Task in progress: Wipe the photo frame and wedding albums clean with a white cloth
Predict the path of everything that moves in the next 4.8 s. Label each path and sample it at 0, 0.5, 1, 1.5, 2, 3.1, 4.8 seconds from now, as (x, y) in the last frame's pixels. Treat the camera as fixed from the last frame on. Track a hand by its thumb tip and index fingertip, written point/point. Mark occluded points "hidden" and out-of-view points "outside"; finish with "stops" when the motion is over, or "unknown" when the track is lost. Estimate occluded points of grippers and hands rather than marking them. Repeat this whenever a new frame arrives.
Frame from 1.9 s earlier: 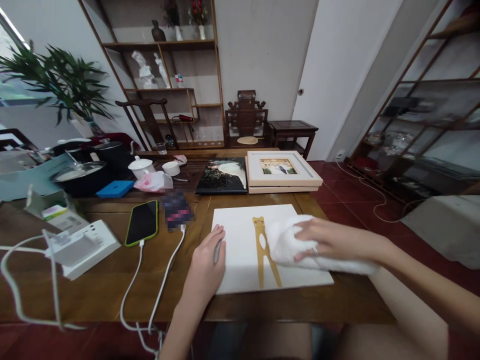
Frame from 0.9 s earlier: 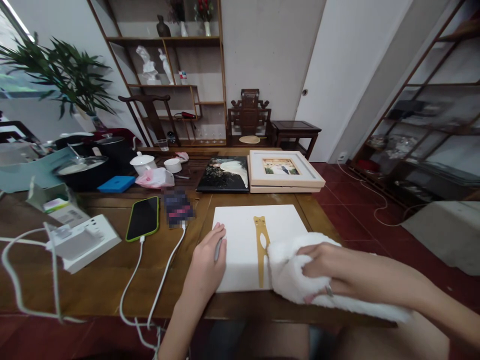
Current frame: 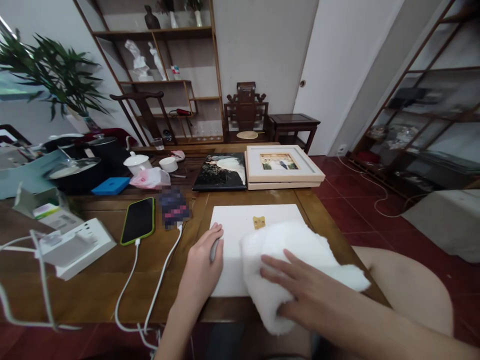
white cloth: (289, 262) (270, 212) (273, 252) (262, 222) (260, 220) (251, 216) (319, 271)
right hand: (278, 297)/(274, 307) (263, 217)/(260, 223) (260, 285)/(256, 291) (257, 246)/(249, 252) (251, 234)/(246, 240) (239, 220)/(240, 226) (327, 286)/(323, 294)

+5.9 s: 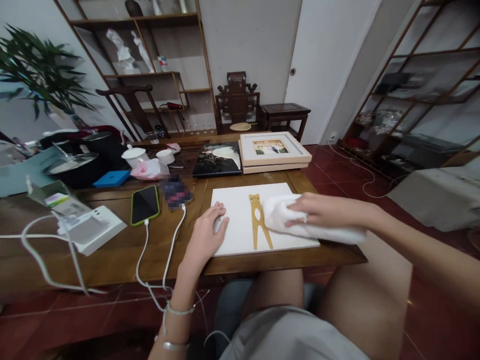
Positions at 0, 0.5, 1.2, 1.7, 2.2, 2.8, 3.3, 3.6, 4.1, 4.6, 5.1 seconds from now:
white cloth: (300, 218) (287, 193) (287, 191) (298, 222) (291, 203) (284, 188) (286, 212) (271, 188) (263, 209) (260, 212) (253, 191)
left hand: (229, 220)/(229, 213) (233, 219)/(229, 206) (226, 214)/(229, 201) (227, 213)/(229, 201) (224, 216)/(228, 202) (224, 216)/(225, 204) (224, 216)/(225, 204) (223, 217)/(225, 204) (224, 217)/(227, 203) (222, 216)/(227, 203) (220, 212)/(224, 198)
right hand: (292, 225)/(295, 228) (275, 198)/(281, 201) (274, 193)/(281, 197) (298, 228)/(296, 234) (281, 207)/(285, 211) (273, 186)/(271, 189) (283, 214)/(280, 220) (262, 189)/(258, 193) (260, 225)/(257, 229) (249, 229)/(246, 233) (237, 200)/(241, 202)

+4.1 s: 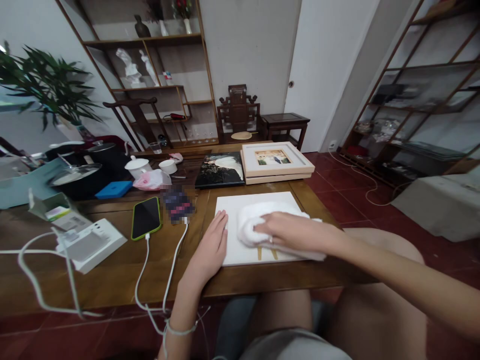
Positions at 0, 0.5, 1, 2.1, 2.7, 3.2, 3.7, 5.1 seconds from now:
white cloth: (269, 223) (266, 226) (258, 203) (252, 197) (310, 243) (292, 199) hidden (285, 217)
right hand: (266, 240)/(263, 245) (255, 244)/(252, 249) (242, 213)/(245, 215) (236, 199)/(241, 201) (318, 251)/(312, 262) (280, 201)/(283, 205) unknown

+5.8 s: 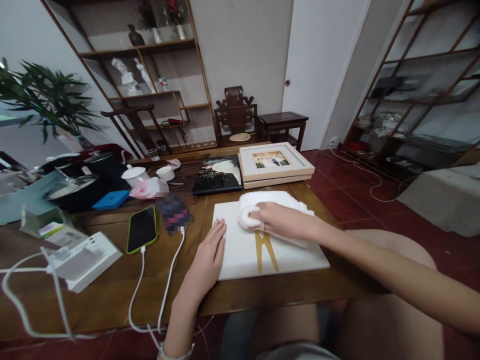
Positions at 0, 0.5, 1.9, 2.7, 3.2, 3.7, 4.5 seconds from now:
white cloth: (270, 214) (269, 228) (250, 249) (255, 202) (309, 250) (300, 229) (289, 203)
left hand: (226, 239)/(229, 225) (226, 238)/(228, 225) (214, 232)/(213, 214) (226, 240)/(230, 225) stops
right hand: (259, 219)/(257, 224) (262, 244)/(259, 248) (243, 274)/(241, 285) (236, 205)/(243, 206) (320, 258)/(312, 266) unknown

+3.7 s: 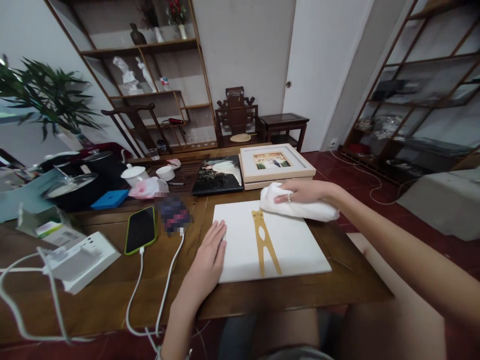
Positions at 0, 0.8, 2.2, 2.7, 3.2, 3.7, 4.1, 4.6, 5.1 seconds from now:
white cloth: (302, 232) (291, 205) (290, 266) (259, 206) (263, 237) (247, 236) (254, 212) (285, 205) (312, 258)
left hand: (226, 241)/(230, 226) (225, 242)/(228, 227) (226, 242)/(230, 226) (225, 242)/(230, 226) (225, 242)/(231, 227) (212, 235)/(214, 217) (226, 241)/(231, 232) stops

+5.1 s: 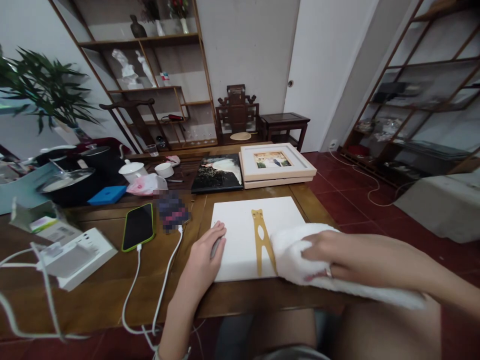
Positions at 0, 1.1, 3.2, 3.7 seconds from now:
white cloth: (312, 258) hidden (285, 207) (285, 207)
white photo frame with gold stand: (261, 237) (263, 237) (200, 252) (195, 167)

